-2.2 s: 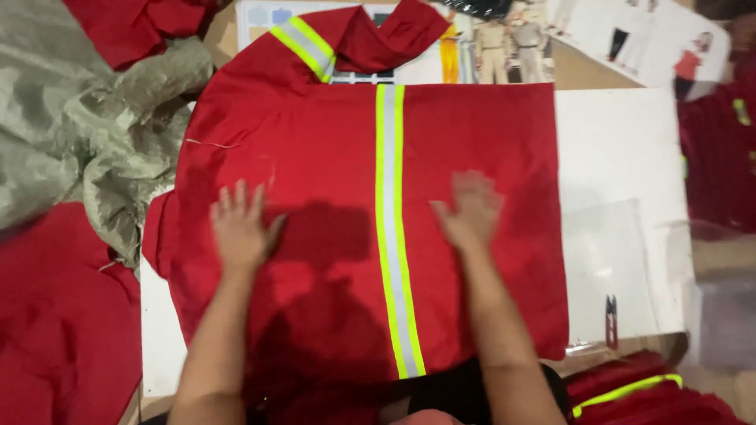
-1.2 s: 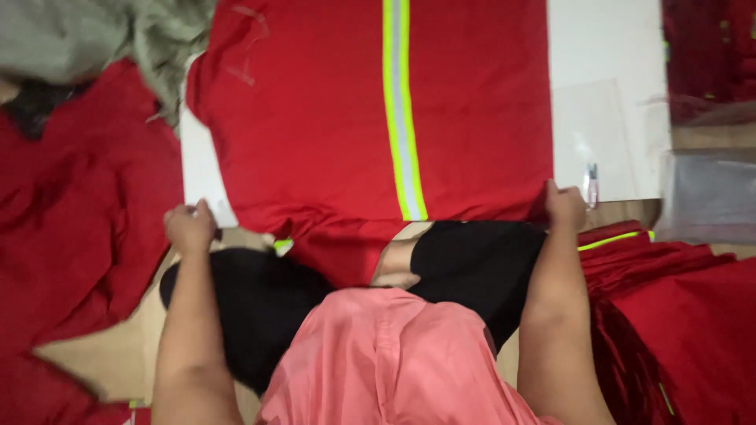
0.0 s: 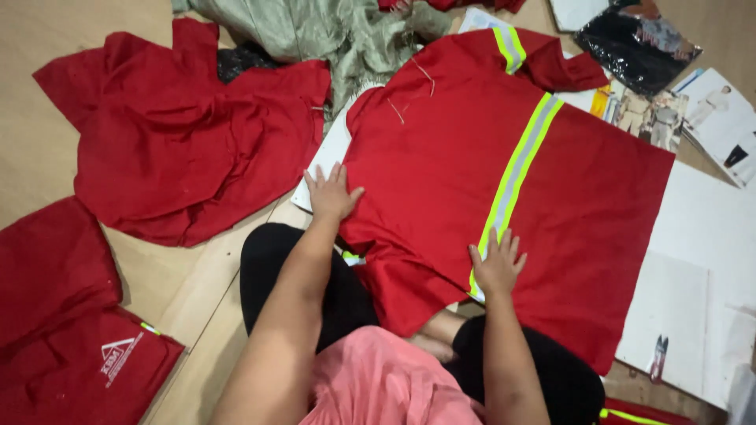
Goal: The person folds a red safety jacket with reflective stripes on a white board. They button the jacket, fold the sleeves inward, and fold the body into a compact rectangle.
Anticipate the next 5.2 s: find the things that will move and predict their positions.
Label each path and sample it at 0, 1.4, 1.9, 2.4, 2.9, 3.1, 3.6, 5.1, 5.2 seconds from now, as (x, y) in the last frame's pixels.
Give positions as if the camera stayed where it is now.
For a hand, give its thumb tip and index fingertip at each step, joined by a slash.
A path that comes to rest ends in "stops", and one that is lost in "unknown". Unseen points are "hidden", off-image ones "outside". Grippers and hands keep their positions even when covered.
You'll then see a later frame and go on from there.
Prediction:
left hand: (362, 187)/(343, 168) (354, 113)/(355, 117) (365, 117)/(361, 115) (358, 92)/(351, 100) (377, 82)/(373, 89) (377, 67)/(370, 75) (344, 166)/(339, 185) (438, 254)/(460, 238) (438, 254)/(462, 245)
right hand: (471, 247)/(492, 230) (465, 259)/(491, 241) (465, 260)/(491, 243) (463, 258)/(488, 240) (462, 256)/(489, 237) (463, 254)/(489, 236) (465, 249)/(489, 233) (605, 315)/(614, 329) (624, 317)/(628, 332)

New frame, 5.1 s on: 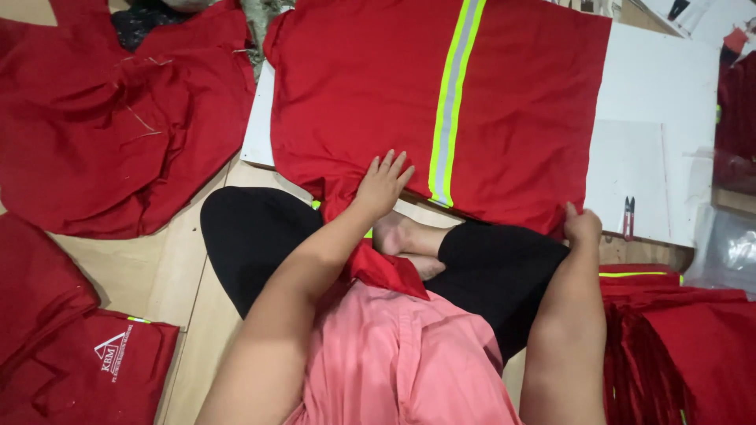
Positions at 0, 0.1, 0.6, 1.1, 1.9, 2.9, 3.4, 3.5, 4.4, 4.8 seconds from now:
red safety jacket with reflective stripes: (431, 94) (433, 96) (428, 99) (425, 105) (421, 107) (425, 110) (433, 107) stops
left hand: (393, 189)/(411, 167) (394, 190)/(416, 173) (404, 165)/(407, 146) (386, 169)/(366, 135) (383, 174)/(362, 139) (389, 175)/(367, 142) (363, 140)/(341, 116) (356, 139)/(332, 117) stops
right hand: (566, 204)/(576, 215) (583, 201)/(589, 214) (558, 179)/(580, 180) (554, 174)/(582, 177) (577, 162)/(589, 164) (584, 147)/(593, 144) (526, 140)/(546, 124) (568, 142)/(594, 134) (574, 143)/(598, 137) (557, 159)/(585, 141)

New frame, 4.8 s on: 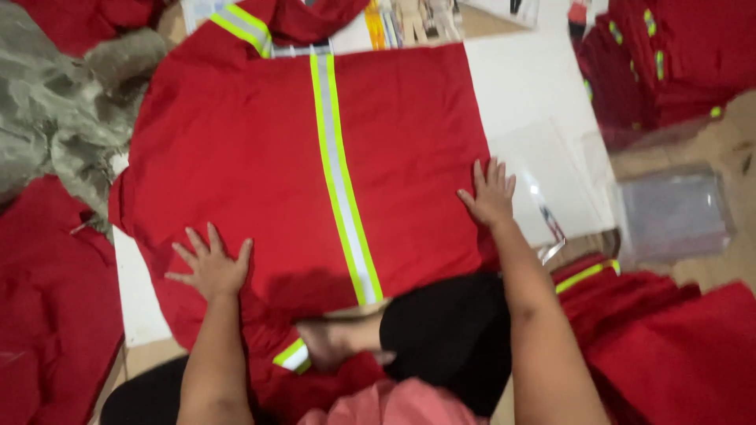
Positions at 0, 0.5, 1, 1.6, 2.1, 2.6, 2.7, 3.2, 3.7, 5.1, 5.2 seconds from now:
red safety jacket with reflective stripes: (315, 183) (338, 173) (332, 166) (319, 172) (328, 165) (328, 159) (328, 157) (320, 164) (313, 165) (308, 167) (307, 163)
left hand: (248, 242)/(211, 227) (213, 307)/(164, 274) (210, 310)/(218, 283) (192, 314)/(213, 287) (153, 218)/(166, 234) (165, 248)/(162, 248) (170, 248)/(167, 250) (180, 245)/(175, 243) (172, 244)/(169, 244) (137, 262)/(135, 260) (143, 255)/(138, 257)
right hand: (458, 189)/(477, 162) (527, 241)/(545, 245) (517, 232)/(533, 214) (512, 240)/(510, 230) (520, 187)/(517, 184) (518, 183)/(515, 194) (510, 184)/(512, 192) (327, 367)/(281, 364) (397, 120)/(419, 104) (489, 176)/(489, 174) (481, 173)/(484, 173)

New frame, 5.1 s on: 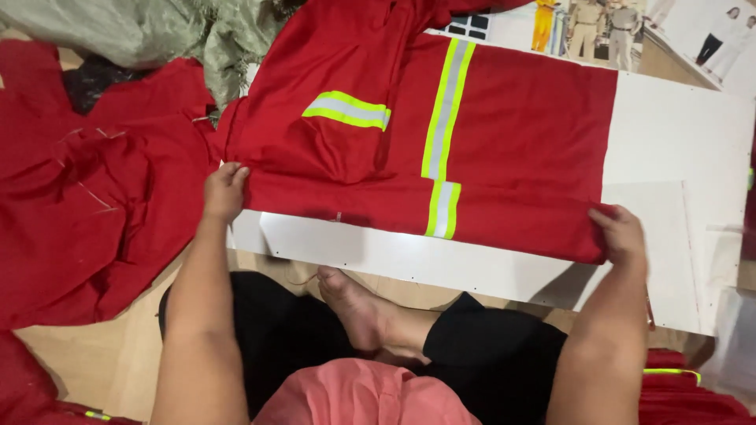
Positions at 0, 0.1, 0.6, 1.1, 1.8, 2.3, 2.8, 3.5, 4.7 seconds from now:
left hand: (244, 171)/(242, 169) (250, 167)/(245, 167) (241, 164)/(236, 170) (252, 165)/(243, 173) (385, 204)/(394, 179) (391, 212)/(394, 182) (388, 213)/(393, 182) (393, 212)/(395, 180) (243, 168)/(226, 178)
right hand: (595, 212)/(594, 210) (588, 207)/(590, 207) (603, 218)/(598, 232) (588, 221)/(595, 231) (385, 219)/(390, 196) (449, 204)/(467, 176) (546, 203)/(558, 185) (520, 196)/(552, 177) (468, 209)/(497, 187)

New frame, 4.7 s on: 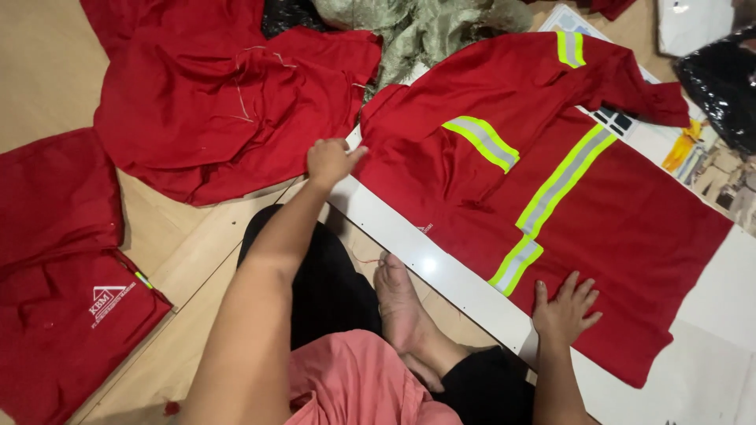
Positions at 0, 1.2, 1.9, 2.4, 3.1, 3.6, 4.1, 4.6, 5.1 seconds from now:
red safety jacket with reflective stripes: (526, 191) (514, 178) (515, 212) (510, 217) (505, 211) (506, 196) (527, 208) (520, 211) (525, 208)
left hand: (364, 150)/(343, 151) (352, 145)/(338, 154) (405, 243)/(430, 227) (404, 246)/(430, 232) (399, 240)/(423, 222) (389, 239)/(391, 237) (421, 209)/(445, 198) (427, 216)/(445, 210) (426, 214)/(437, 205)
right hand: (541, 281)/(577, 275) (642, 332)/(636, 350) (608, 224)/(612, 224) (553, 116)/(562, 119) (689, 211)/(683, 190) (681, 367)/(676, 360) (636, 314)/(647, 309) (615, 289)/(639, 286) (654, 304)/(662, 305)

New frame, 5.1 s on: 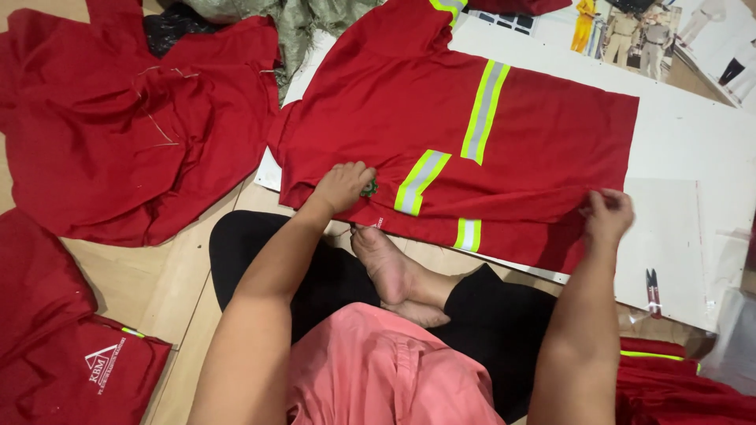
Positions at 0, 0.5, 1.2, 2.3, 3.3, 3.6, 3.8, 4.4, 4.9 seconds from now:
left hand: (364, 182)/(370, 170) (366, 192)/(378, 174) (372, 213)/(384, 177) (367, 199)/(379, 187) (435, 220)/(431, 182) (448, 211)/(443, 179) (432, 205)/(421, 158) (434, 213)/(447, 190) (439, 214)/(452, 185)
right hand: (596, 194)/(603, 193) (607, 251)/(618, 250) (598, 236)/(613, 237) (593, 249)/(595, 254) (605, 240)/(622, 244) (532, 224)/(559, 209) (522, 232)/(551, 213) (450, 212)/(457, 194) (430, 208)/(454, 186)

